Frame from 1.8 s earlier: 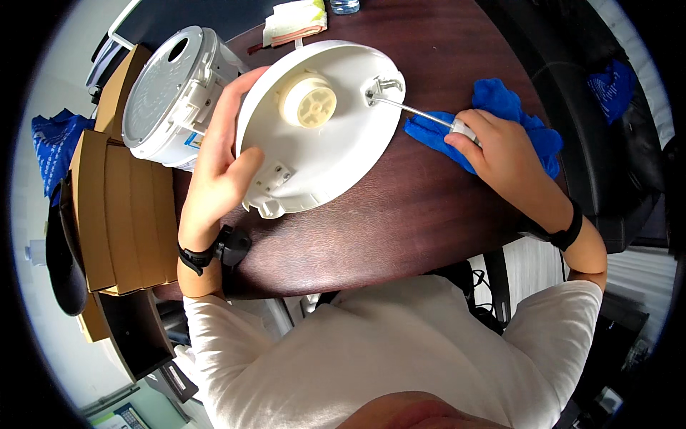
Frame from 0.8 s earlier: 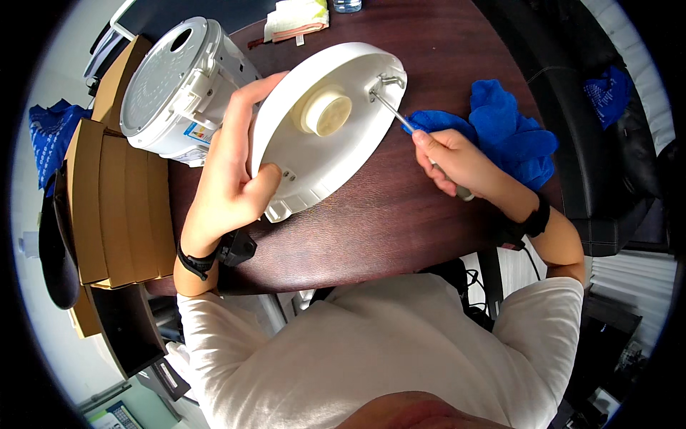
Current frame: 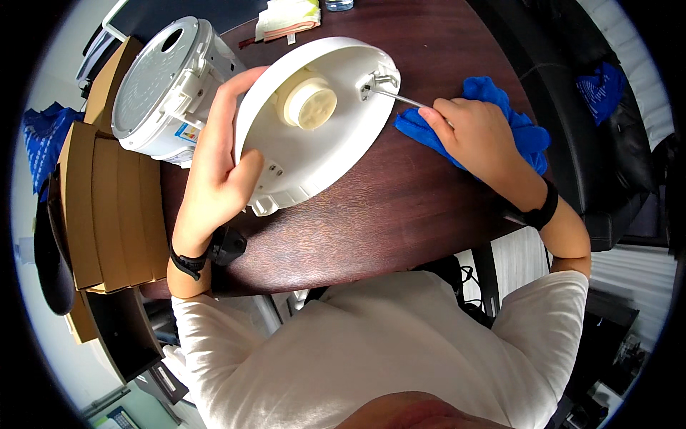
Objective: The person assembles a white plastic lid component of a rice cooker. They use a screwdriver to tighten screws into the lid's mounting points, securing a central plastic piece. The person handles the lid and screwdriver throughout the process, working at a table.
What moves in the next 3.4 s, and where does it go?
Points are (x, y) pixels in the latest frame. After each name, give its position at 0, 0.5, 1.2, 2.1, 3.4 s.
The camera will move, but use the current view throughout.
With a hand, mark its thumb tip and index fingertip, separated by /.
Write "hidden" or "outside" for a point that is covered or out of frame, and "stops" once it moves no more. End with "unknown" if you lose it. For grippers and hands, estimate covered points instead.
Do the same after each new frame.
screwdriver with gray and white handle: (433, 110) (436, 111) (418, 120) (433, 111) (436, 107)
right hand: (425, 113)/(443, 123) (427, 113)/(446, 123) (407, 118)/(428, 143) (425, 114)/(446, 124) (425, 113)/(448, 116)

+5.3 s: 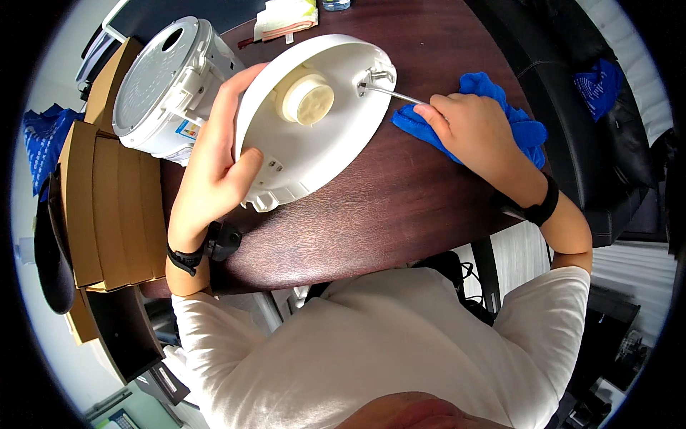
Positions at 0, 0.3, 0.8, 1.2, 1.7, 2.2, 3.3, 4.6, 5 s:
screwdriver with gray and white handle: (431, 106) (431, 111) (433, 109) (425, 106) (420, 130) (430, 110) (428, 107) (429, 125) (430, 114)
right hand: (420, 110)/(441, 120) (421, 114)/(442, 125) (422, 115)/(446, 123) (411, 106)/(435, 122) (409, 119)/(432, 154) (418, 110)/(439, 122) (417, 108)/(443, 124) (419, 127)/(442, 144) (419, 117)/(440, 128)

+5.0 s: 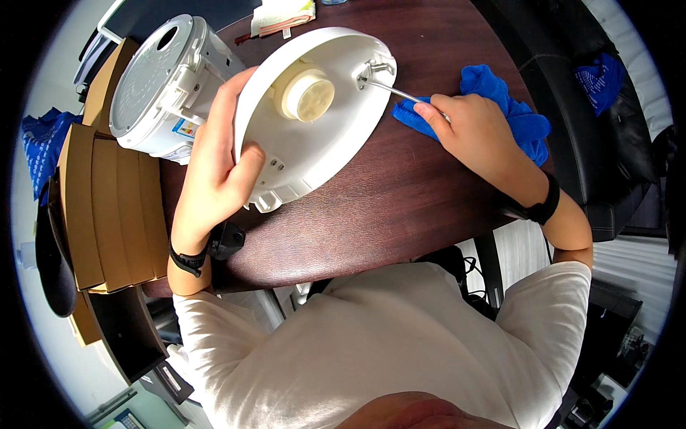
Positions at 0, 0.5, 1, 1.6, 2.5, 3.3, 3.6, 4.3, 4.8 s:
screwdriver with gray and white handle: (431, 106) (423, 110) (416, 118) (427, 107) (428, 110) (415, 126) (426, 111) (411, 127) (415, 133)
left hand: (247, 148)/(258, 70) (244, 156)/(260, 71) (247, 146)/(255, 68) (244, 147)/(254, 70) (245, 151)/(255, 72) (263, 145)/(260, 78) (268, 134)/(256, 77) (253, 149)/(251, 74) (262, 142)/(256, 75)
right hand: (420, 109)/(441, 120) (409, 108)/(434, 131) (404, 117)/(430, 139) (414, 108)/(437, 123) (415, 109)/(437, 126) (405, 117)/(429, 154) (413, 113)/(438, 126) (394, 107)/(419, 144) (399, 110)/(418, 147)

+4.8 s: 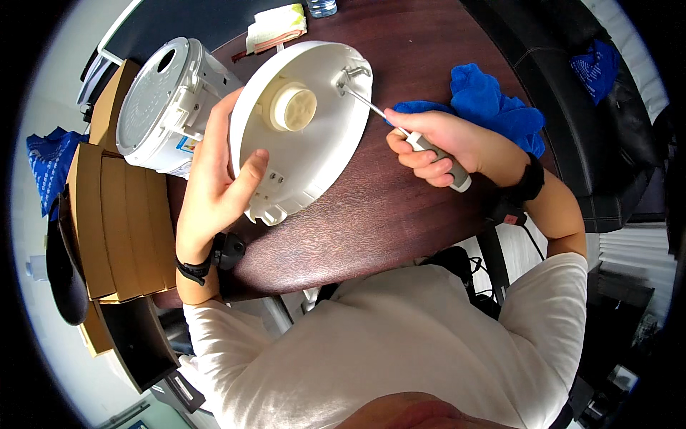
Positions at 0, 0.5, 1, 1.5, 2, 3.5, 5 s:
white plastic rice cooker lid: (300, 131) (300, 130) (300, 129) (302, 130) (303, 130) (281, 113) (284, 109)
screwdriver with gray and white handle: (406, 134) (408, 116) (409, 118) (410, 117) (409, 124) (406, 91) (410, 91)
left hand: (258, 152)/(249, 90) (254, 148)/(247, 91) (252, 148)/(247, 90) (253, 154)/(248, 93) (241, 171)/(248, 91) (235, 100)/(237, 69) (246, 89)/(248, 58)
right hand: (389, 113)/(410, 148) (393, 113)/(422, 131) (395, 114)/(424, 133) (397, 113)/(425, 134) (391, 119)/(421, 149) (390, 95)/(419, 97) (395, 94)/(426, 108)

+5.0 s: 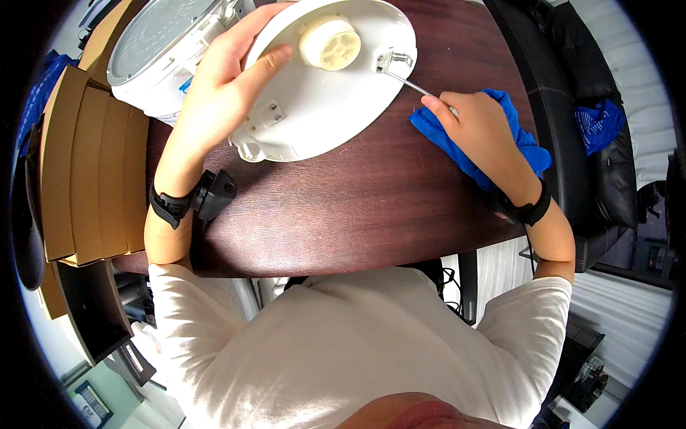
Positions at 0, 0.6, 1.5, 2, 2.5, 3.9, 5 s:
screwdriver with gray and white handle: (441, 101) (442, 101) (441, 115) (438, 103) (436, 110) (445, 108) (444, 118)
left hand: (288, 46)/(297, 13) (288, 46)/(294, 13) (272, 57)/(292, 11) (272, 61)/(297, 12) (273, 67)/(300, 13) (269, 71)/(303, 13) (264, 68)/(296, 13)
right hand: (428, 99)/(450, 121) (431, 99)/(455, 119) (426, 111)/(443, 132) (424, 99)/(442, 120) (421, 102)/(439, 126) (429, 104)/(452, 122) (427, 114)/(448, 134)

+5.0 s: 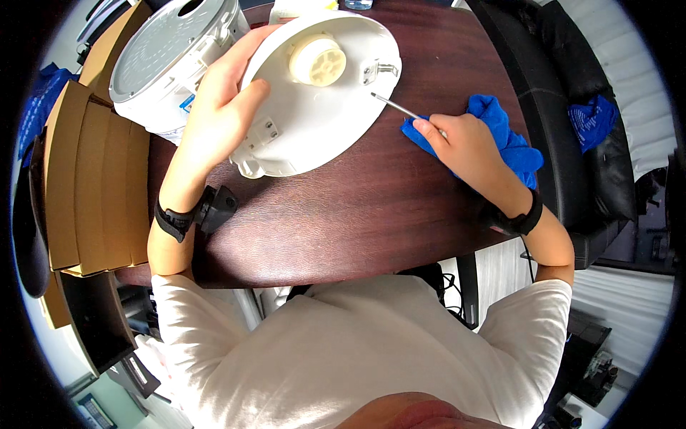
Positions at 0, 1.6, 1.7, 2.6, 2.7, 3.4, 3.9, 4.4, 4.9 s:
screwdriver with gray and white handle: (434, 125) (429, 119) (429, 119) (417, 138) (397, 149) (373, 147) (378, 136) (368, 179) (386, 149)
small dark screw: (373, 94) (370, 84) (370, 84) (350, 104) (318, 125) (285, 129) (288, 124) (294, 113) (295, 128)
left hand: (261, 86)/(288, 32) (262, 91)/(294, 32) (262, 91)/(294, 32) (274, 73)/(291, 30) (280, 69)/(291, 31) (286, 58)/(293, 33) (303, 47)/(308, 30) (319, 36)/(321, 28) (324, 47)/(325, 28)
right hand: (418, 123)/(439, 141) (413, 115)/(433, 135) (413, 115)/(433, 135) (395, 138)/(420, 156) (376, 151)/(405, 160) (350, 153)/(386, 158) (355, 142)/(392, 151) (345, 151)/(377, 201) (362, 153)/(391, 157)

